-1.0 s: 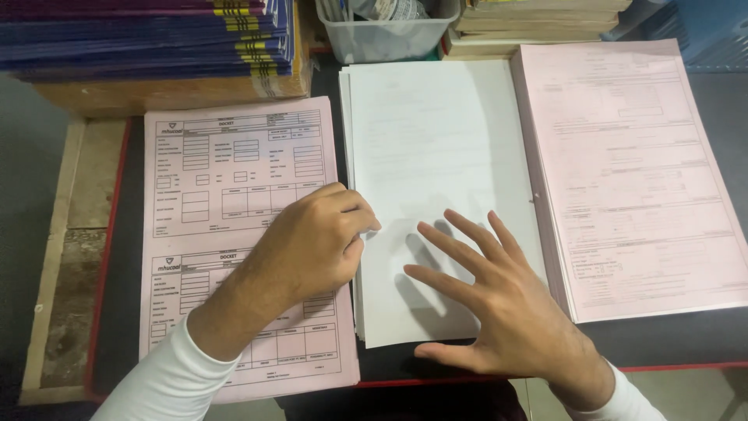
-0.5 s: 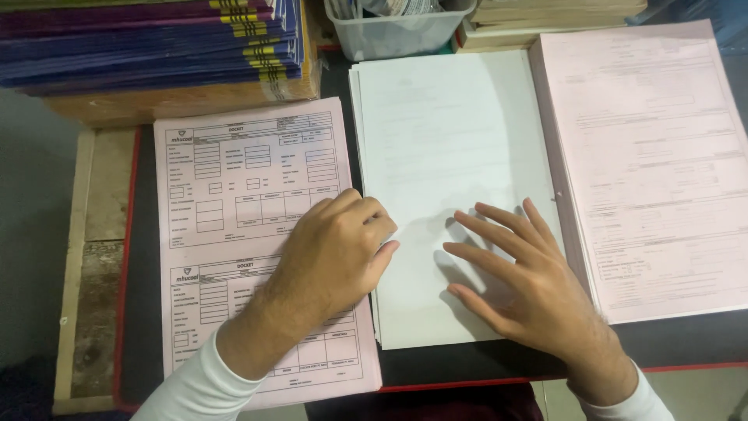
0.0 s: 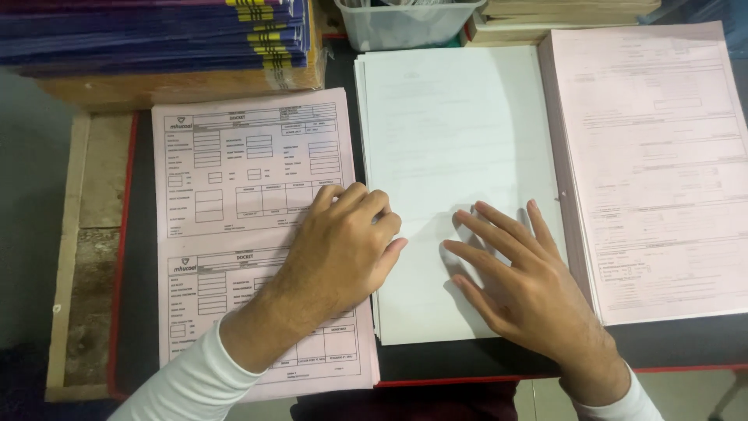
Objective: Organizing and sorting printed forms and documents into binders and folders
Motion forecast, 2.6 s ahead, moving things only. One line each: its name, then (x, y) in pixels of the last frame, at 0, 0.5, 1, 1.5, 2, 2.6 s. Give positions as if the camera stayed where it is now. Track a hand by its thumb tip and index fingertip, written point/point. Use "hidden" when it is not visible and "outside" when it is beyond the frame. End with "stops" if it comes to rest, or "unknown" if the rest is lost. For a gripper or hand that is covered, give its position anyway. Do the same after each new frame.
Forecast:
left hand: (403, 241)/(386, 229) (407, 230)/(394, 203) (404, 222)/(392, 166) (399, 213)/(380, 159) (397, 209)/(378, 156) (390, 206)/(378, 158)
right hand: (457, 280)/(445, 248) (449, 283)/(437, 240) (450, 285)/(437, 244) (447, 283)/(435, 241) (446, 286)/(436, 241) (577, 310)/(607, 243)

